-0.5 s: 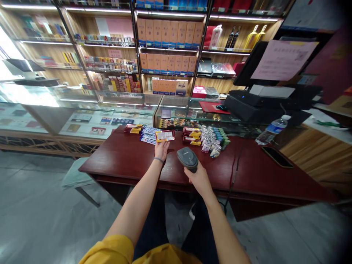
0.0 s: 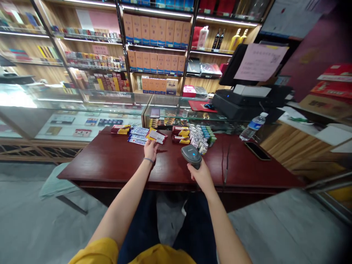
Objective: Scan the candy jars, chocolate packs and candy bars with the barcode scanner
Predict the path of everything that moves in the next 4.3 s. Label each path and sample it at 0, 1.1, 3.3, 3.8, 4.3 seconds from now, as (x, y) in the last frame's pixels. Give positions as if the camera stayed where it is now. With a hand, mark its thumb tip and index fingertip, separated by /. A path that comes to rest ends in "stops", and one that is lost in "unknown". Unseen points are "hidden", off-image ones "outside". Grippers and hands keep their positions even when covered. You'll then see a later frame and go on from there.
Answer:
gray handheld barcode scanner: hidden (212, 155) (161, 139) (162, 139) hidden
maroon and yellow chocolate pack: (157, 136) (183, 139) stops
maroon and yellow chocolate pack: (119, 131) (119, 131) (123, 129) (116, 122) (136, 134)
left hand: (157, 140)/(155, 138) (182, 141)/(186, 139) (123, 132)/(128, 128) (116, 126)/(116, 124) (135, 138)/(133, 138)

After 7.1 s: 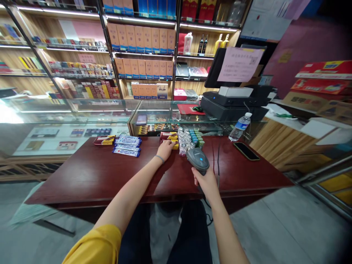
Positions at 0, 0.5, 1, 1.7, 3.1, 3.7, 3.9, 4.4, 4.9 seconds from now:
gray handheld barcode scanner: (199, 160) (185, 157) (157, 153) (154, 151) (158, 162) (155, 165) (155, 164) (180, 157) (197, 156)
maroon and yellow chocolate pack: (105, 139) (105, 139) (105, 139) (107, 139) (124, 144) (125, 144) (125, 143) (133, 141) (166, 136)
left hand: (175, 146)/(176, 144) (140, 146)/(140, 144) (103, 150)/(103, 149) (106, 144)/(111, 138) (125, 147)/(121, 146) (125, 147)/(121, 146) (125, 147)/(121, 146) (132, 145)/(130, 144) (163, 141)/(165, 139)
right hand: (192, 167)/(194, 164) (178, 166)/(182, 162) (151, 162)/(156, 157) (148, 159)/(154, 152) (153, 171)/(158, 164) (151, 177)/(154, 166) (152, 176)/(155, 166) (172, 167)/(177, 161) (190, 165)/(193, 161)

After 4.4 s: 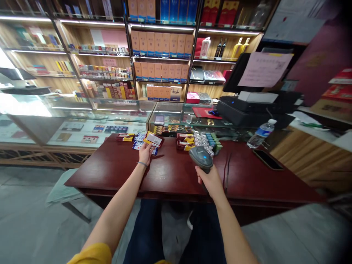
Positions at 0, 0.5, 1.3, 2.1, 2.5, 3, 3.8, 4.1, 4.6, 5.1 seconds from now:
gray handheld barcode scanner: (202, 158) (219, 159) (225, 161) (198, 152) (181, 150) (178, 150) (179, 151) (181, 154) (175, 161) (175, 161)
maroon and yellow chocolate pack: (153, 139) (184, 137) (188, 144) hidden hidden hidden hidden hidden hidden hidden
maroon and yellow chocolate pack: hidden hidden hidden (125, 137) (125, 137) (125, 137) (119, 135) (136, 138) (146, 140) (145, 139)
left hand: (152, 143)/(150, 142) (181, 141)/(182, 140) (188, 147)/(192, 145) (140, 145)/(140, 143) (123, 146)/(124, 144) (126, 143)/(129, 135) (118, 138)/(119, 137) (135, 141)/(133, 143) (145, 143)/(142, 143) (144, 143)/(141, 143)
right hand: (194, 166)/(198, 161) (212, 166)/(213, 163) (218, 168)/(218, 165) (190, 161)/(194, 158) (174, 157)/(178, 155) (171, 156)/(176, 152) (173, 158)/(177, 155) (175, 162)/(179, 159) (172, 169)/(175, 163) (172, 171)/(175, 164)

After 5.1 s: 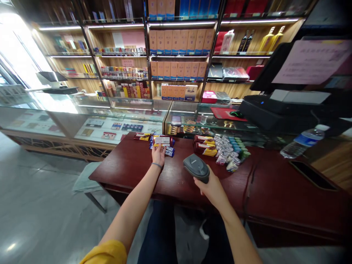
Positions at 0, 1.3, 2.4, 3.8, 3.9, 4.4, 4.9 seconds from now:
gray handheld barcode scanner: (197, 167) (260, 174) (258, 173) (194, 154) (194, 154) (195, 154) (199, 156)
maroon and yellow chocolate pack: (163, 140) (206, 140) stops
left hand: (161, 144)/(158, 144) (213, 146)/(211, 146) (204, 152)/(206, 146) (144, 142)/(146, 136) (145, 141)/(147, 135) (144, 142)/(147, 140) (141, 137)/(139, 136)
right hand: (194, 179)/(196, 170) (251, 182)/(253, 178) (249, 182)/(251, 179) (188, 162)/(192, 157) (188, 162)/(192, 157) (189, 162)/(193, 156) (192, 164)/(196, 160)

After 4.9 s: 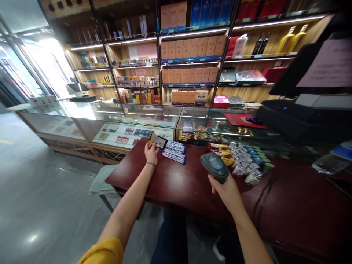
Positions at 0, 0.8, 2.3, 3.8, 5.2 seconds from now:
gray handheld barcode scanner: (215, 166) (207, 179) (281, 185) (272, 183) (210, 165)
maroon and yellow chocolate pack: (158, 141) (172, 147) (210, 138) (219, 146) (219, 146)
left hand: (154, 143)/(152, 142) (169, 151)/(167, 151) (210, 141)/(211, 136) (191, 145)/(191, 142) (158, 148)/(158, 141)
right hand: (208, 175)/(211, 171) (205, 192)/(206, 182) (269, 193)/(267, 192) (261, 191)/(261, 189) (203, 172)/(207, 168)

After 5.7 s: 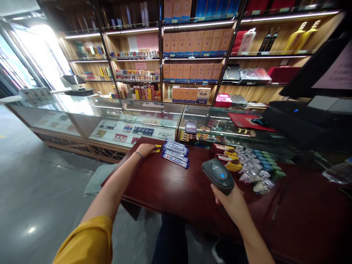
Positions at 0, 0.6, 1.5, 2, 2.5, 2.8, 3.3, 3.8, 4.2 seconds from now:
gray handheld barcode scanner: (219, 175) (224, 179) (245, 202) (237, 209) (250, 211) (280, 216) (324, 231) (338, 240) (334, 238)
maroon and yellow chocolate pack: (154, 148) (151, 141) (187, 156) (187, 157) (188, 157) (198, 154) (238, 156) (241, 166) (245, 166)
left hand: (157, 152)/(157, 149) (149, 143)/(150, 141) (185, 160)/(181, 157) (185, 159)/(181, 156) (186, 160)/(183, 158) (195, 157)/(192, 153) (231, 159)/(230, 158) (237, 164)/(237, 161) (235, 166)/(237, 162)
right hand: (211, 184)/(215, 176) (216, 189)/(218, 181) (240, 217)/(242, 206) (235, 228)/(235, 210) (245, 228)/(246, 213) (270, 231)/(272, 222) (311, 244)/(307, 233) (324, 251)/(320, 242) (317, 248)/(313, 236)

